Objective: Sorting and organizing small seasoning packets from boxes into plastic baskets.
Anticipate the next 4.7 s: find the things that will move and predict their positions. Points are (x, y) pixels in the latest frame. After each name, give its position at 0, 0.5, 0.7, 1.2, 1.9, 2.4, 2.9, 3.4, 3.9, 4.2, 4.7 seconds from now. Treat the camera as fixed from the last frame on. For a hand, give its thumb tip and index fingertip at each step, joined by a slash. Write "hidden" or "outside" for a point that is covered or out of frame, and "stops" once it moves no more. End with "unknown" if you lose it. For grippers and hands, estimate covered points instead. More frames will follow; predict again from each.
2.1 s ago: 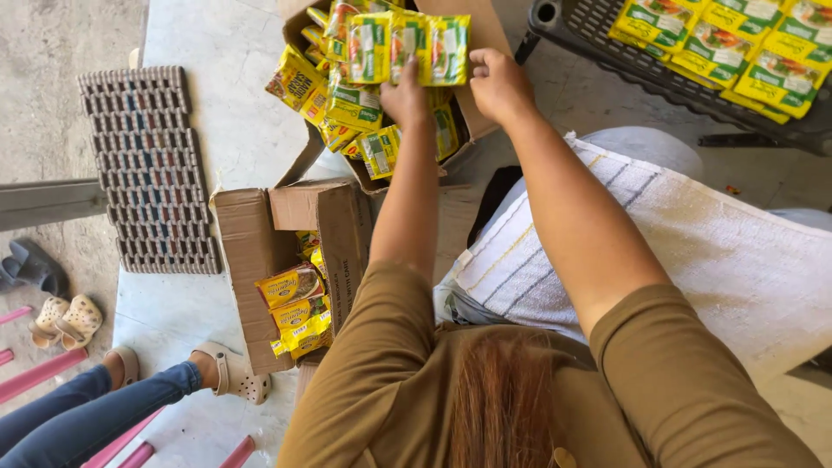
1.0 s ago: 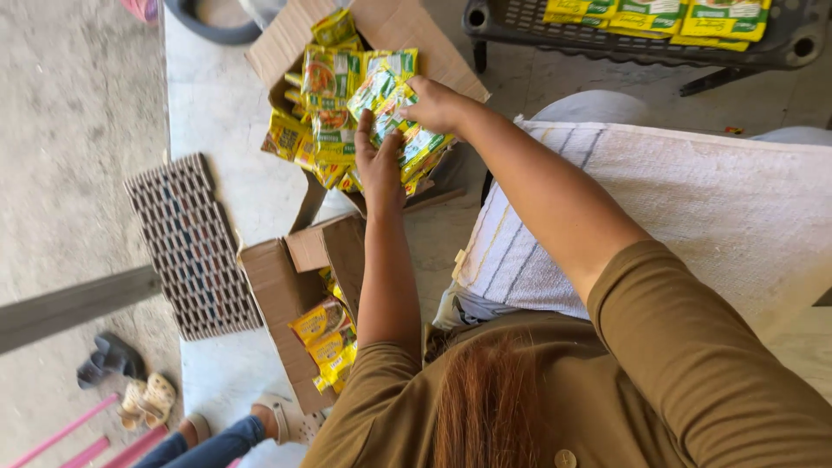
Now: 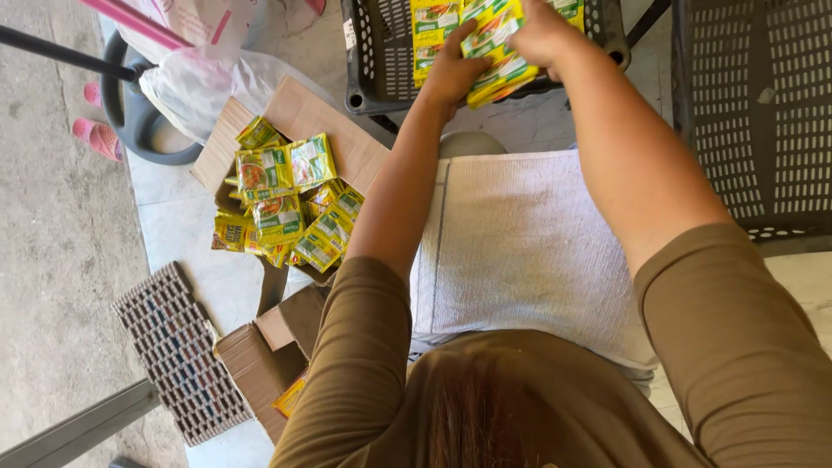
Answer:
yellow-green Knorr packet strip: (497, 47) (463, 35) (444, 30) (406, 26) (409, 17) (401, 11) (405, 21) (406, 23) (402, 29) stops
left hand: (491, 61)/(476, 23) (451, 53)/(433, 4) (430, 45)/outside (393, 39)/outside (408, 34)/outside (435, 53)/(415, 8) (439, 59)/(412, 3) (440, 67)/(415, 9) (437, 88)/(414, 43) (426, 96)/(420, 55) (426, 84)/(420, 52)
right hand: (508, 32)/(517, 17) (480, 44)/outside (456, 35)/outside (424, 49)/(428, 12) (434, 41)/(428, 26) (441, 41)/(434, 23) (452, 77)/(447, 0) (465, 82)/(440, 12) (462, 97)/(456, 6) (469, 90)/(459, 6) (480, 82)/(457, 19)

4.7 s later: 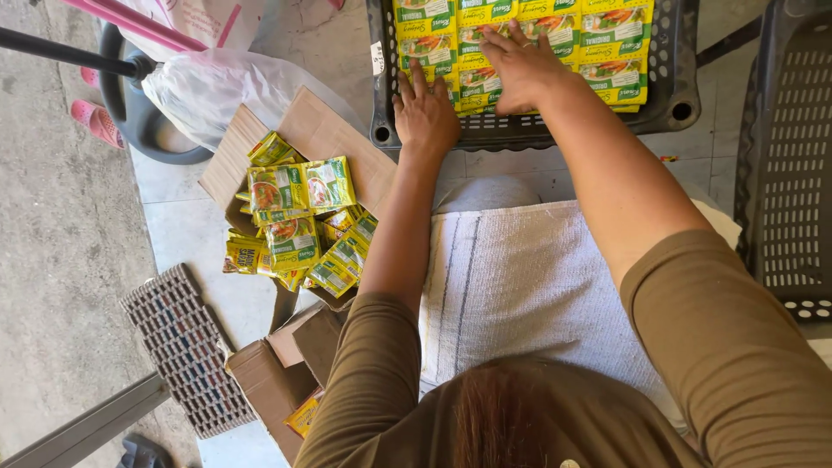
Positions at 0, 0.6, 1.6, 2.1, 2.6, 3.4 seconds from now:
yellow-green Knorr packet strip: (328, 183) (328, 183) (328, 183) (317, 166) (335, 210) (345, 217)
left hand: (448, 106)/(444, 73) (498, 112)/(489, 97) (365, 182)/(356, 164) (323, 176)/(327, 166) (340, 232)/(338, 225) (334, 223)/(339, 217)
right hand: (506, 108)/(485, 40) (548, 102)/(523, 26) (386, 145)/(393, 103) (351, 194)/(331, 171) (333, 196)/(344, 169) (343, 212)/(358, 204)

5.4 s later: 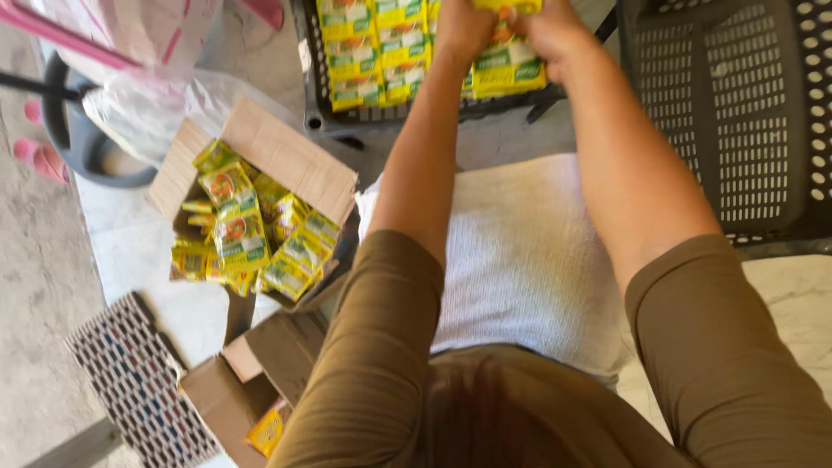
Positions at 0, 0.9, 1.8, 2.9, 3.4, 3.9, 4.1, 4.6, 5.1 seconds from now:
yellow-green Knorr packet strip: (507, 45) (505, 26) (517, 20) (518, 16) (476, 87) stops
yellow-green Knorr packet strip: (300, 255) (300, 255) (300, 255) (300, 255) (300, 255) (300, 255) (301, 221) (319, 221) (291, 216)
right hand: (499, 13)/(497, 4) (525, 55)/(547, 8) (510, 111)/(505, 36) (527, 80)/(515, 49) unknown

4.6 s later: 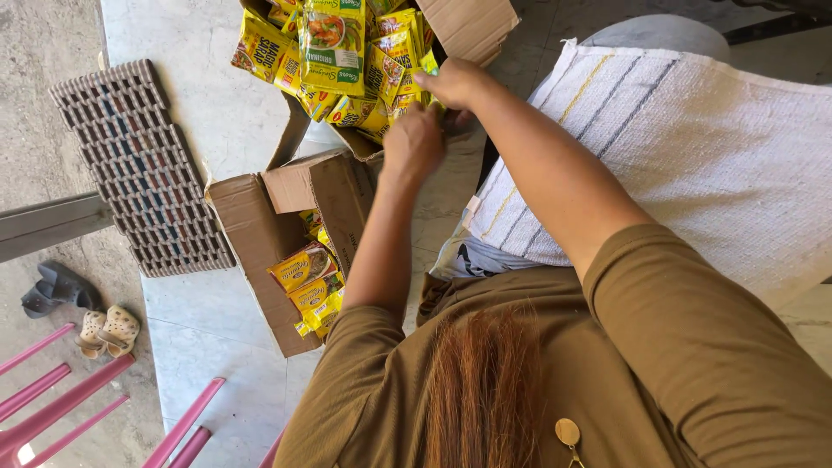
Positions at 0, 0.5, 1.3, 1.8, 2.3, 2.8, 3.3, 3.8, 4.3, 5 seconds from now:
yellow-green Knorr packet strip: (430, 85) (412, 68) outside outside outside outside outside outside stops
left hand: (431, 127)/(426, 116) (402, 96)/(390, 75) outside unknown
right hand: (418, 79)/(440, 94) (413, 44)/(411, 36) unknown

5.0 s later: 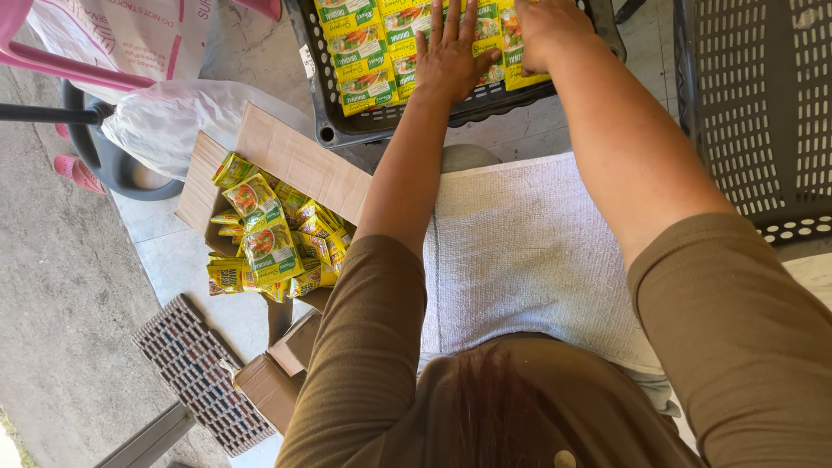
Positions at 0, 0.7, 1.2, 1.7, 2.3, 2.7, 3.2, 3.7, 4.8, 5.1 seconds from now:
yellow-green Knorr packet strip: (523, 35) (524, 35) (534, 56) (534, 56) (534, 56) hidden hidden hidden hidden hidden
long yellow-green Knorr packet strip: (263, 229) (263, 229) (263, 229) (263, 229) (275, 223) (290, 214) (310, 228) (312, 216) (213, 252) (246, 226)
left hand: (497, 51)/outside (498, 55)/outside (433, 36)/(414, 18) (326, 239)/(318, 227) (291, 254)/(267, 254) (296, 239)/(278, 241) (298, 262)/(266, 232) (315, 256)/(269, 224) (119, 303)/(132, 271) (182, 259)/(161, 254)

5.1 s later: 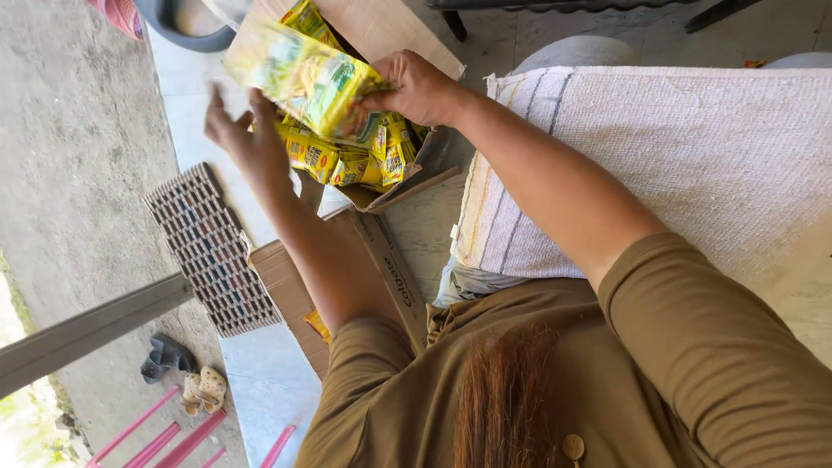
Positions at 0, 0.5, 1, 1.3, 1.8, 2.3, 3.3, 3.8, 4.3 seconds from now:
long yellow-green Knorr packet strip: (309, 78) (303, 81) (310, 84) (347, 95) (323, 79) (350, 111) outside outside outside
left hand: (230, 95)/(201, 86) (280, 87)/(266, 78) (212, 64)/(233, 31) (320, 83)/(273, 52) (327, 98)/(306, 82) (310, 68)/(275, 58) unknown
right hand: (365, 116)/(350, 104) (373, 66)/outside (351, 115)/(335, 96) (352, 96)/(343, 80) (367, 83)/(358, 74) (358, 115)/(353, 52) unknown

